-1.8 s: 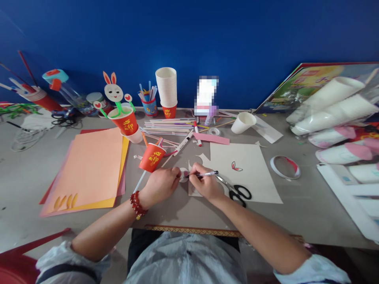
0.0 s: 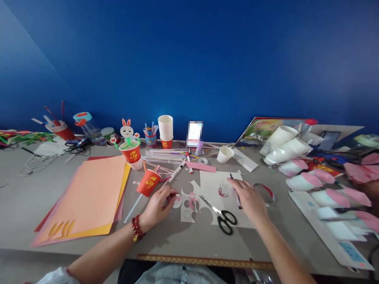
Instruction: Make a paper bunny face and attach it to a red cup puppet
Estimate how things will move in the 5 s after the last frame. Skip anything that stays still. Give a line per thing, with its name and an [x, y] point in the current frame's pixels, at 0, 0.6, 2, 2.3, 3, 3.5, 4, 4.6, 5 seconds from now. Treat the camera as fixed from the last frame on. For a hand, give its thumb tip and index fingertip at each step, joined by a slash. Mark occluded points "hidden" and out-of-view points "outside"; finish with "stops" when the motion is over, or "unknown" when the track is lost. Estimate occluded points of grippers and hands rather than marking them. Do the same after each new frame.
black gel pen: [236, 192] [245, 187] stops
white marker with red end: [189, 165] [189, 165] [205, 194] [201, 199] [205, 192] [189, 200] stops
red marker cap: [188, 158] [188, 158] [183, 202] [181, 206] [169, 217] stops
left hand: [174, 196]/[178, 195] [177, 202]/[181, 190] [188, 211]/[184, 204] [183, 209]/[178, 215] [168, 218]/[169, 221] [171, 218]/[175, 213] stops
right hand: [237, 189]/[224, 179] [195, 171]/[197, 173] [191, 188]/[192, 199] [190, 191]/[192, 204] [197, 186]/[197, 192] [180, 198]/[183, 204] stops

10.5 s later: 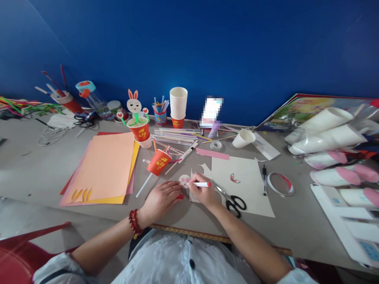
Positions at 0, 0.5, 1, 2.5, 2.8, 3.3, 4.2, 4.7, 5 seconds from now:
white marker with red end: [199, 185] [201, 184] [201, 184] [200, 184] [199, 184] [199, 185] [211, 181] [220, 192] [217, 186]
red marker cap: [180, 196] [180, 196] [180, 196] [180, 196] [180, 196] [180, 197] [180, 197] [181, 192] [178, 185]
left hand: [180, 199]/[184, 195] [180, 199]/[184, 195] [180, 199]/[184, 195] [180, 199]/[185, 195] [181, 199]/[185, 195] [180, 199]/[184, 195] [180, 199]/[184, 194] [182, 194]/[185, 193] [179, 188]/[183, 187]
right hand: [192, 181]/[193, 187] [193, 180]/[195, 186] [192, 180]/[194, 186] [192, 181]/[194, 186] [191, 181]/[193, 187] [191, 181]/[194, 187] [202, 176]/[200, 172] [207, 187]/[205, 187] [206, 182]/[204, 183]

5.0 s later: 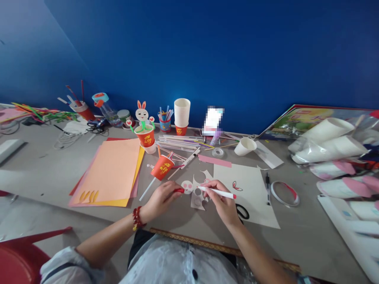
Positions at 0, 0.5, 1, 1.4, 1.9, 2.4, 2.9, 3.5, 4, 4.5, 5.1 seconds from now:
white marker with red end: [218, 192] [212, 191] [206, 194] [204, 193] [203, 193] [204, 193] [204, 193] [204, 193] [210, 191] [198, 187] [197, 188]
right hand: [207, 187]/[205, 189] [202, 188]/[203, 191] [196, 189]/[200, 195] [195, 189]/[199, 195] [195, 189]/[199, 196] [196, 189]/[199, 195] [196, 190]/[199, 195] [197, 189]/[200, 195] [201, 187]/[202, 189] [190, 185]/[193, 190] [190, 186]/[193, 191]

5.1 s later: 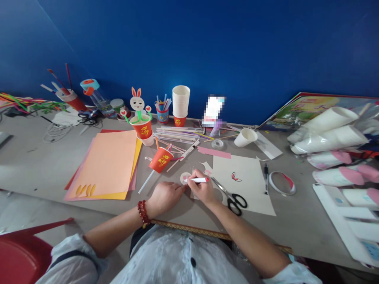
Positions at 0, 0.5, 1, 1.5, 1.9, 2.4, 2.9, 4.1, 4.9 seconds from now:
white marker with red end: [197, 180] [197, 180] [197, 180] [197, 180] [197, 181] [198, 180] [197, 180] [215, 172] [216, 197]
left hand: [181, 190]/[184, 189] [181, 191]/[184, 189] [181, 191]/[184, 188] [181, 191]/[184, 188] [181, 191]/[184, 188] [181, 191]/[185, 188] [181, 191]/[184, 188] [181, 188]/[184, 185] [196, 204]/[202, 192]
right hand: [189, 178]/[193, 183] [189, 178]/[193, 183] [189, 178]/[193, 183] [190, 178]/[193, 183] [190, 178]/[193, 183] [190, 178]/[193, 183] [190, 178]/[193, 183] [206, 168]/[207, 167] [207, 195]/[206, 199]

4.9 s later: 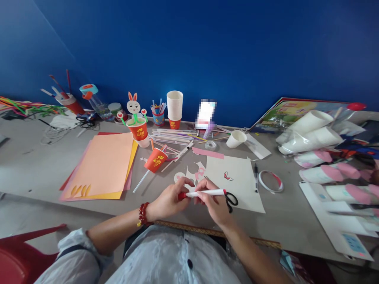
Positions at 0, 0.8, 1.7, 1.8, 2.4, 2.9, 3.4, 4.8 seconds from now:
white marker with red end: [206, 193] [213, 194] [197, 180] [194, 177] stops
red marker cap: [182, 196] [172, 199] hidden hidden hidden hidden hidden hidden
left hand: [188, 201]/[194, 189] [184, 200]/[182, 193] [168, 190]/[175, 184] stops
right hand: [198, 192]/[197, 195] [205, 190]/[200, 194] [190, 178]/[193, 183] [188, 176]/[191, 181] [185, 176]/[188, 181] stops

